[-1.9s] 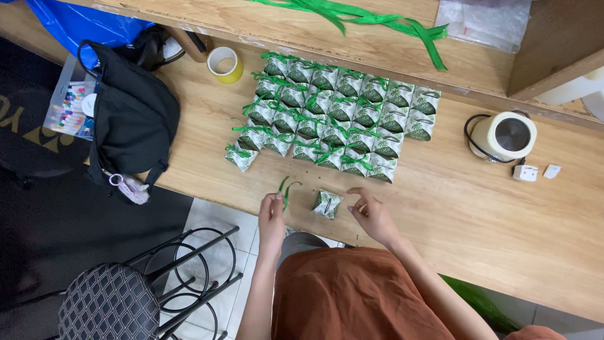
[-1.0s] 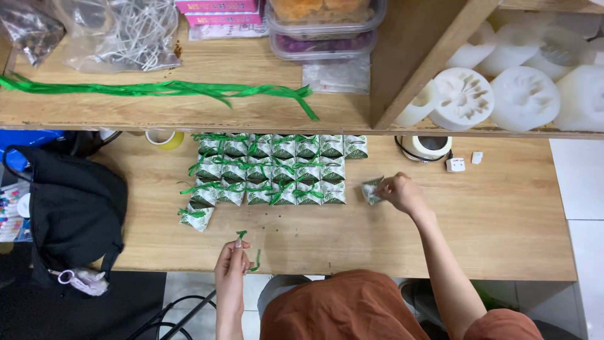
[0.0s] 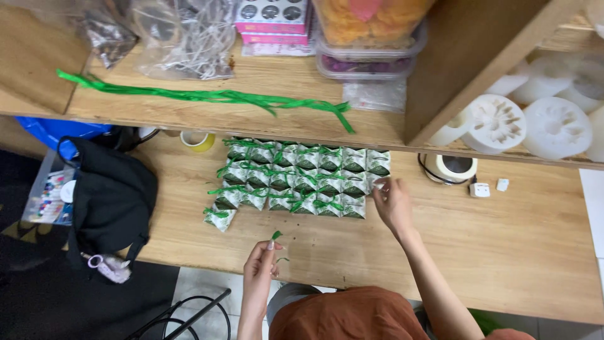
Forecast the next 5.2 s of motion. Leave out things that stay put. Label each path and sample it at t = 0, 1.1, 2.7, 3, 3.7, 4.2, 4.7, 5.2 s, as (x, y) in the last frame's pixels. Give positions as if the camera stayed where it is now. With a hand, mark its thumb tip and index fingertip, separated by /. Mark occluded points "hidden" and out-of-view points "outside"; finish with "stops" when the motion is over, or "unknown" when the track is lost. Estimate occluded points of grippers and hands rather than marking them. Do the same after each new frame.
small green and white leaf-print gift box: (220, 217) (220, 217) (220, 217) (220, 217) (227, 214) (283, 242) (300, 246) (306, 242)
green satin ribbon: (216, 213) (216, 213) (216, 213) (216, 213) (224, 210) (284, 239) (300, 243) (309, 234)
left hand: (268, 245)/(279, 250) (242, 222)/(252, 222) unknown
right hand: (374, 189)/(379, 183) (295, 250)/(302, 264) (315, 236)/(314, 220) (297, 265)/(290, 250) (292, 282)/(285, 277) (295, 252)/(294, 240) (299, 230)/(300, 222) (330, 215)/(332, 213)

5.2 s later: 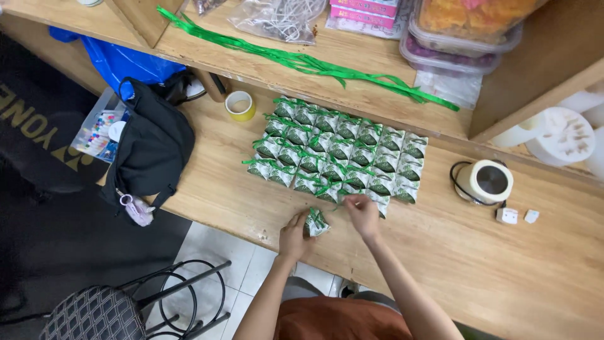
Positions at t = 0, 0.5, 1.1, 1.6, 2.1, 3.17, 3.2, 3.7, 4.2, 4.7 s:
small green and white leaf-print gift box: (316, 223) (320, 228) (317, 236) (323, 239) (328, 244) stops
green satin ribbon: (321, 215) (320, 217) (311, 228) (314, 232) hidden (329, 246) (329, 246) (329, 243) (333, 245) (327, 242)
left hand: (315, 238)/(308, 210) (316, 244)/(316, 218) (313, 236)/(314, 234) (320, 242)/(319, 241) (318, 252)/(337, 228) (332, 250)/(335, 237) (333, 250)/(336, 237) (333, 251)/(338, 229) (333, 251)/(338, 236) (331, 252)/(335, 219)
right hand: (345, 200)/(346, 199) (352, 235)/(352, 235) (322, 243)/(324, 236) (327, 244)/(328, 240) (330, 248)/(331, 245) (339, 248)/(342, 245) (339, 249)/(341, 244) (335, 250)/(337, 243) (344, 247)/(346, 242) (332, 252)/(331, 239)

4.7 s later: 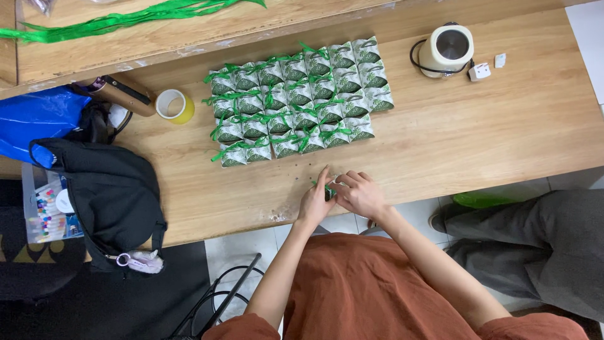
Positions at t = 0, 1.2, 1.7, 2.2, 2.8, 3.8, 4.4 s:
small green and white leaf-print gift box: (330, 191) (340, 190) (327, 213) (327, 213) (327, 213) (338, 202) (393, 151)
green satin ribbon: (329, 189) (365, 177) (331, 169) (145, 42) (131, 1) hidden hidden
left hand: (337, 197)/(326, 166) (359, 184)/(347, 165) (306, 175)/(312, 170) outside outside (310, 223)/(303, 210) (332, 226)/(327, 214)
right hand: (338, 196)/(332, 185) (373, 161)/(372, 160) (357, 170)/(344, 163) (276, 45)/(268, 36) outside (340, 201)/(342, 192) (406, 149)/(402, 149)

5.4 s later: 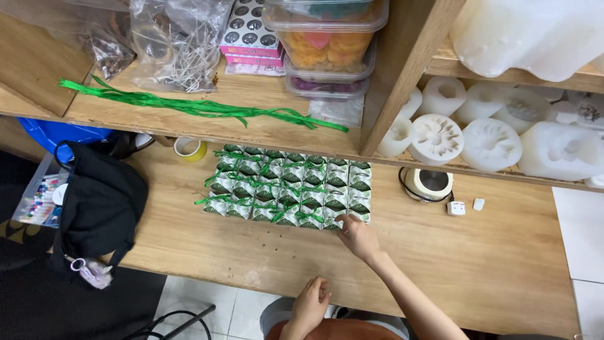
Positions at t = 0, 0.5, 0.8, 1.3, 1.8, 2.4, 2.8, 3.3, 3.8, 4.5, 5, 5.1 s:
green satin ribbon: (310, 217) (319, 216) (319, 214) (320, 203) (323, 211) (325, 227) (323, 226) (324, 226) (323, 231) (323, 238) (331, 233) (329, 227)
left hand: (329, 291)/(325, 281) (313, 238)/(313, 212) (314, 234)/(318, 218) (311, 226)/(318, 218) (320, 222)/(319, 218) (320, 225)/(317, 227) (318, 225)/(316, 227) (312, 240)/(319, 224) (315, 242)/(318, 230) (315, 242)/(322, 223) (294, 197)/(316, 203) (286, 190)/(312, 208)
right hand: (339, 229)/(339, 218) (329, 218)/(323, 211) (326, 219)/(327, 222) (333, 191)/(334, 192) (334, 222)/(336, 219) (321, 233)/(324, 231) (319, 232)/(321, 231) (319, 233)/(321, 233) (320, 240)/(322, 242) (333, 253)/(334, 255) (356, 245)/(355, 242) (356, 240)/(356, 239)

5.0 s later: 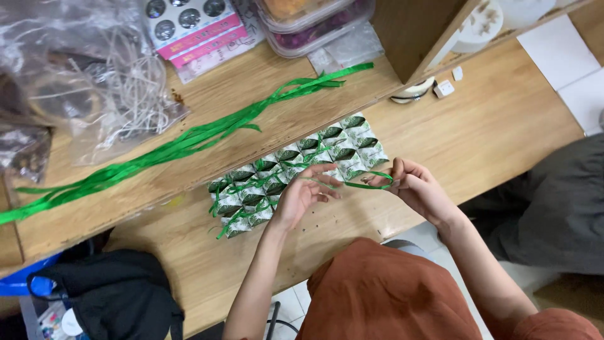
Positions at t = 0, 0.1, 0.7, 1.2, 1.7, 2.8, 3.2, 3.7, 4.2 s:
green satin ribbon: (359, 184) (353, 178) (382, 208) (318, 199) (166, 135) (189, 137) stops
left hand: (311, 174)/(333, 166) (304, 173)/(337, 174) (378, 243)/(355, 199) (284, 309)/(297, 304) outside outside outside (298, 247)/(289, 232) (304, 189)/(293, 166)
right hand: (398, 184)/(397, 183) (398, 180)/(399, 180) (402, 215)/(402, 214) (380, 235)/(370, 229) (246, 189)/(234, 165) (304, 175)/(288, 167) (417, 175)/(425, 169) (364, 187)/(360, 179) (316, 140)/(310, 135)

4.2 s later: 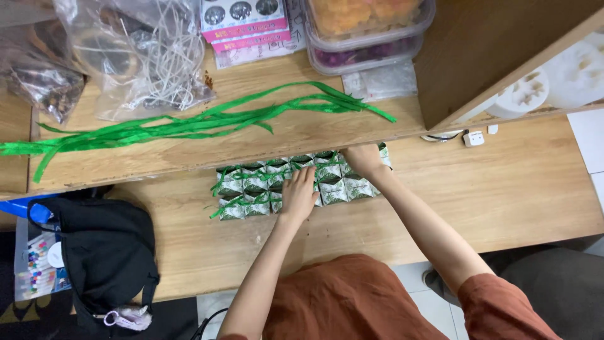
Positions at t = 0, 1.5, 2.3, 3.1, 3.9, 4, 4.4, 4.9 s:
green satin ribbon: (327, 166) (335, 167) hidden hidden (344, 180) (345, 180) (318, 208) (308, 243)
left hand: (318, 194)/(313, 168) (332, 170)/(328, 157) (325, 171)/(323, 165) (330, 179)/(328, 163) (325, 175)/(324, 162) (321, 173)/(324, 160) (295, 191)/(315, 177) (282, 247)/(280, 223)
right hand: (342, 149)/(338, 143) (343, 171)/(344, 169) (336, 170)/(341, 174) (331, 166)/(336, 169) (366, 203)/(367, 203) (375, 203)/(376, 205) (381, 209)/(378, 207) (349, 243)/(349, 243)

